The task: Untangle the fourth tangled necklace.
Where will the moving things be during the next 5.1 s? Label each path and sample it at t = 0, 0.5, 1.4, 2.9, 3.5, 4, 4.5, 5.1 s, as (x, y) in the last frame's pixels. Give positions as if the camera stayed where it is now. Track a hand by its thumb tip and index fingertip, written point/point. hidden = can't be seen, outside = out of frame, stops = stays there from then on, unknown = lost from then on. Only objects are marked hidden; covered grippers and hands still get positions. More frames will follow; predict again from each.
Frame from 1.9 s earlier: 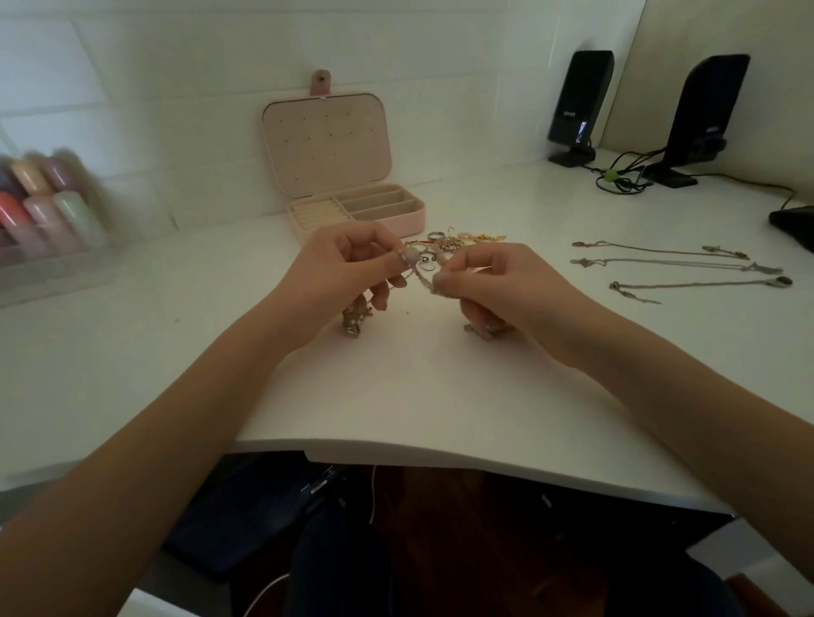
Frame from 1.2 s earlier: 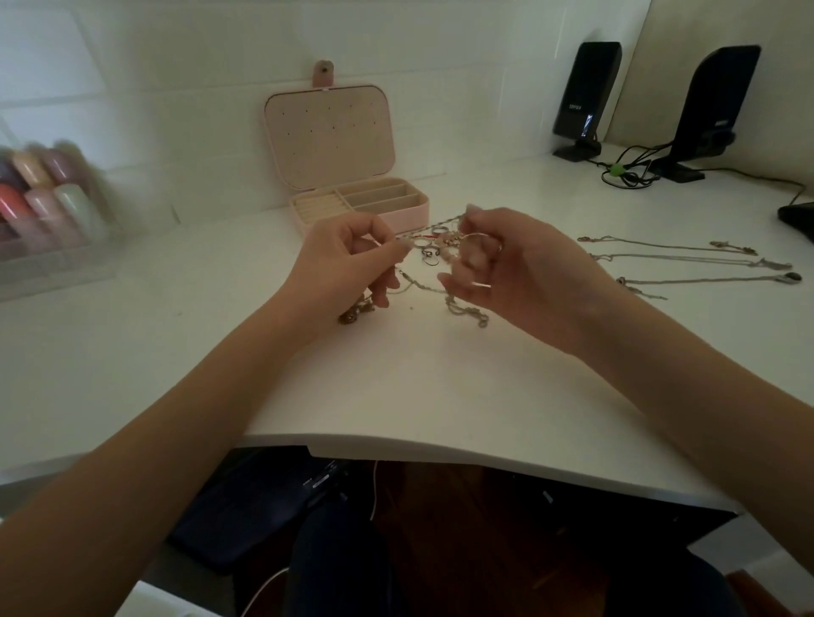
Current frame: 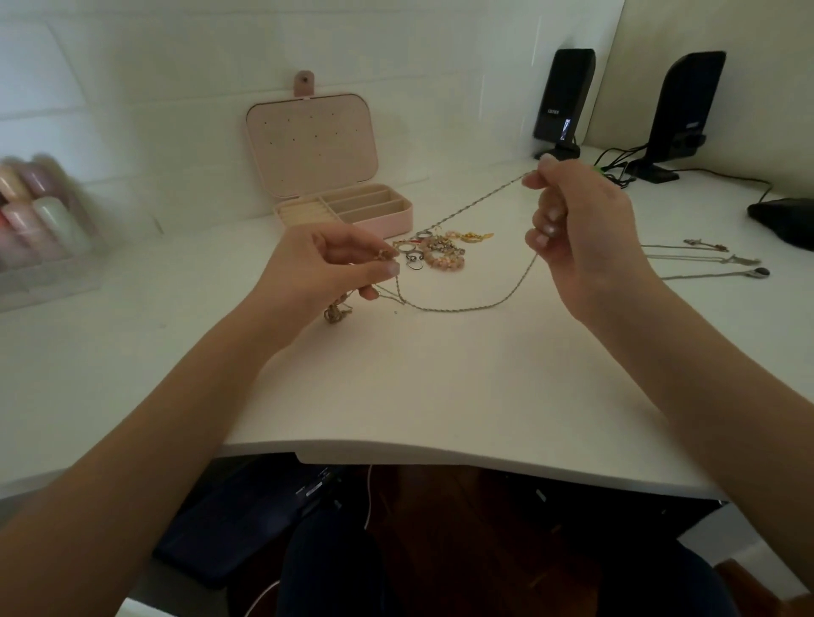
tangled bunch of gold and silver necklaces: (398, 277) (396, 271) (397, 313) (411, 307) (417, 310) (423, 290) (422, 286) (433, 301)
left hand: (398, 268)/(392, 253) (367, 244)/(369, 241) (346, 224)/(339, 247) (433, 280)/(425, 286) (438, 286)/(423, 297) (404, 268)/(416, 281) (403, 272)/(417, 290) (421, 288)/(423, 305)
right hand: (536, 168)/(528, 187) (546, 137)/(537, 162) (433, 266)/(433, 291) (410, 319)/(439, 307) (421, 295)/(438, 288) (511, 196)/(531, 204) (609, 165)/(624, 166) (639, 160)/(617, 157)

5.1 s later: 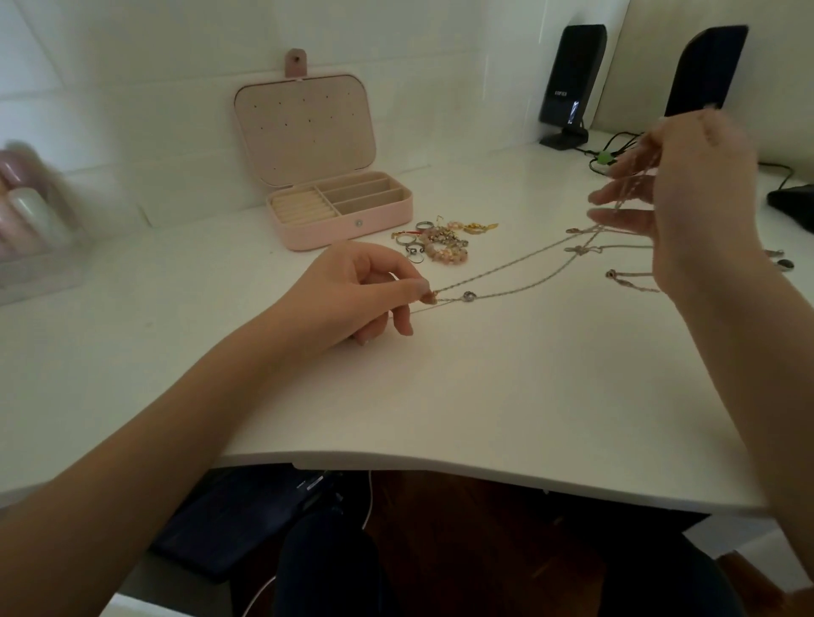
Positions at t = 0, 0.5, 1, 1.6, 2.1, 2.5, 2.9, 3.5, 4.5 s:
tangled bunch of gold and silver necklaces: (435, 298) (426, 274) (414, 271) (424, 296) (434, 292) (432, 288) (434, 284) (429, 286) (415, 266)
left hand: (422, 284)/(424, 302) (409, 263)/(424, 296) (395, 233)/(411, 255) (414, 241)/(420, 269) (421, 248)/(424, 282) (412, 287)/(405, 297) (400, 275)/(406, 285) (401, 264)/(402, 261) (396, 223)/(397, 226)
right hand: (660, 143)/(636, 141) (668, 129)/(653, 136) (614, 145)/(615, 152) (467, 249)/(479, 269) (430, 263)/(432, 267) (445, 248)/(445, 246) (448, 249)/(449, 232) (430, 266)/(429, 280) (453, 214)/(463, 249)

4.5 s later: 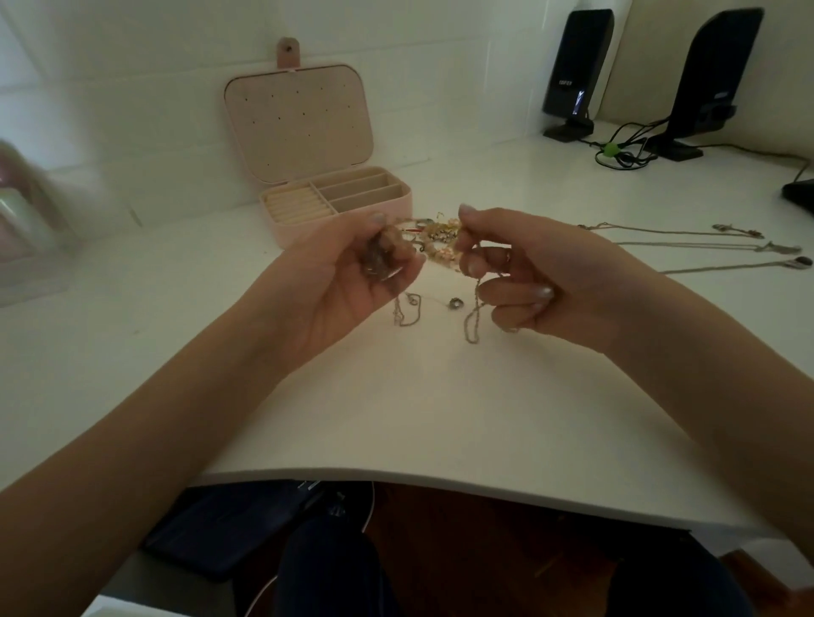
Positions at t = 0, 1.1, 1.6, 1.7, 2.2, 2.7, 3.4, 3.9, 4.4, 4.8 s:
tangled bunch of gold and silver necklaces: (413, 270) (429, 272) (437, 274) (439, 276) (431, 274) (432, 279) (439, 279) (404, 267) (414, 290) (416, 297)
left hand: (393, 224)/(394, 227) (425, 281)/(435, 242) (429, 291)/(447, 267) (435, 293)/(444, 265) (433, 280)/(433, 252) (445, 286)/(439, 253) (430, 275)/(440, 271) (391, 235)/(400, 245) (427, 261)/(411, 266) (423, 260)/(409, 267)
right hand: (454, 213)/(465, 251) (472, 210)/(477, 235) (461, 207)/(458, 233) (455, 223)/(459, 237) (422, 269)/(439, 265) (428, 269)/(437, 270) (439, 249)/(431, 267) (481, 221)/(479, 233) (406, 295)/(431, 268) (419, 299)/(434, 288)

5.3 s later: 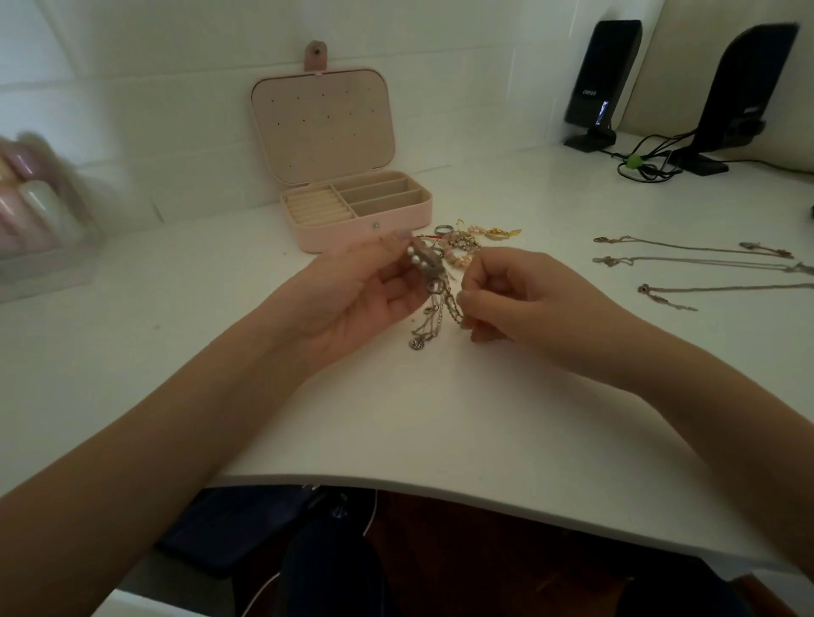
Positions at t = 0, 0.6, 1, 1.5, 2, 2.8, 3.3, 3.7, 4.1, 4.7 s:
tangled bunch of gold and silver necklaces: (436, 285) (442, 292) (448, 291) (476, 284) (462, 296) (441, 298) (441, 302) (456, 304) (453, 316) (452, 305)
left hand: (416, 231)/(423, 237) (437, 258)/(435, 236) (453, 278)/(437, 230) (441, 305)/(467, 258) (445, 296)/(464, 290) (451, 261)/(443, 285) (444, 258)/(431, 299) (459, 283)/(453, 295) (442, 289)/(438, 305) (457, 277)/(455, 288)
right hand: (455, 295)/(467, 307) (439, 283)/(452, 269) (450, 276)/(470, 275) (481, 242)/(481, 250) (465, 257)/(478, 248) (445, 277)/(450, 268) (456, 286)/(459, 290) (463, 268)/(466, 270) (463, 283)/(471, 293) (459, 267)/(474, 281)

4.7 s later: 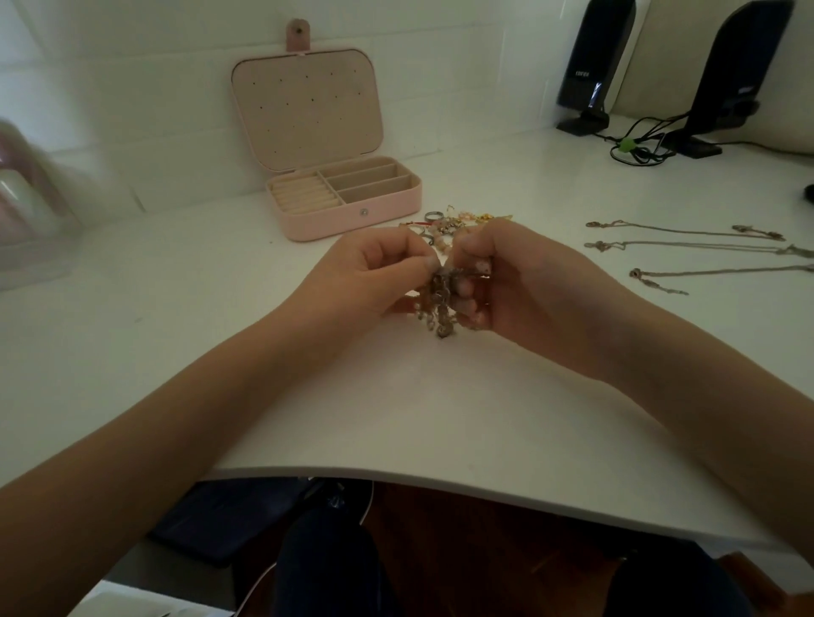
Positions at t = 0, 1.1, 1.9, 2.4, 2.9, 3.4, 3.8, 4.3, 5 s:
tangled bunch of gold and silver necklaces: (440, 293) (421, 277) (437, 281) (434, 293) (428, 302) (424, 283) (422, 282) (431, 286) (422, 286)
left hand: (445, 264)/(443, 275) (409, 229)/(401, 249) (436, 255)/(430, 264) (426, 265)/(426, 270) (421, 261)/(412, 270) (413, 247)/(409, 262) (426, 248)/(424, 262) (429, 251)/(437, 267) (425, 246)/(428, 255)
right hand: (447, 253)/(463, 267) (433, 274)/(437, 266) (450, 252)/(449, 262) (439, 263)/(438, 268) (426, 277)/(433, 260) (458, 236)/(450, 247) (442, 250)/(448, 251) (435, 268)/(448, 250) (451, 254)/(438, 251)

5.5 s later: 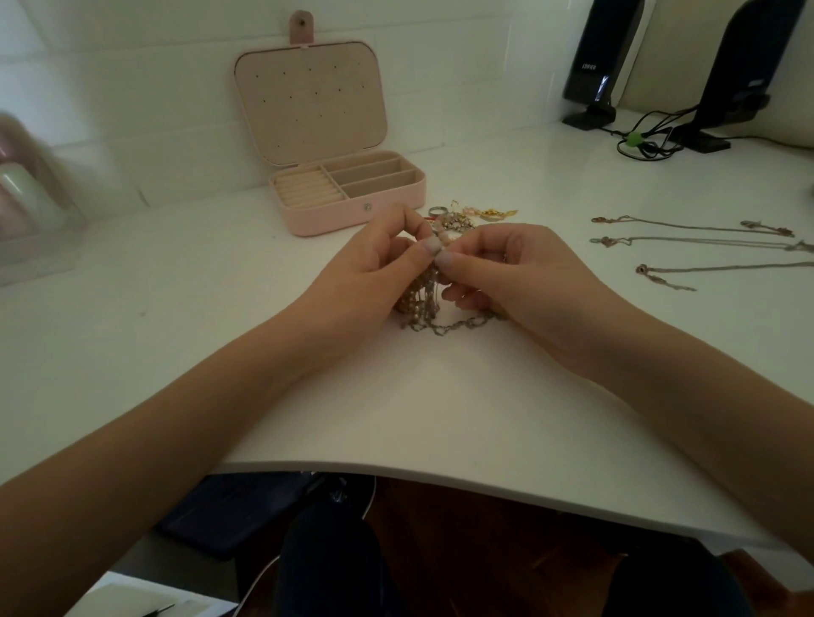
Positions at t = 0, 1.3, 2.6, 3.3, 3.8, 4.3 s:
tangled bunch of gold and silver necklaces: (427, 290) (447, 271) (449, 258) (455, 266) (469, 249) (490, 271)
left hand: (435, 239)/(435, 250) (429, 230)/(428, 256) (429, 248)/(459, 226) (454, 244)/(440, 232) (469, 205)/(465, 216) (500, 240)/(491, 257)
right hand: (434, 257)/(439, 266) (466, 207)/(498, 241) (453, 240)/(466, 249) (450, 251)/(449, 249) (469, 204)/(466, 230) (493, 243)/(488, 252)

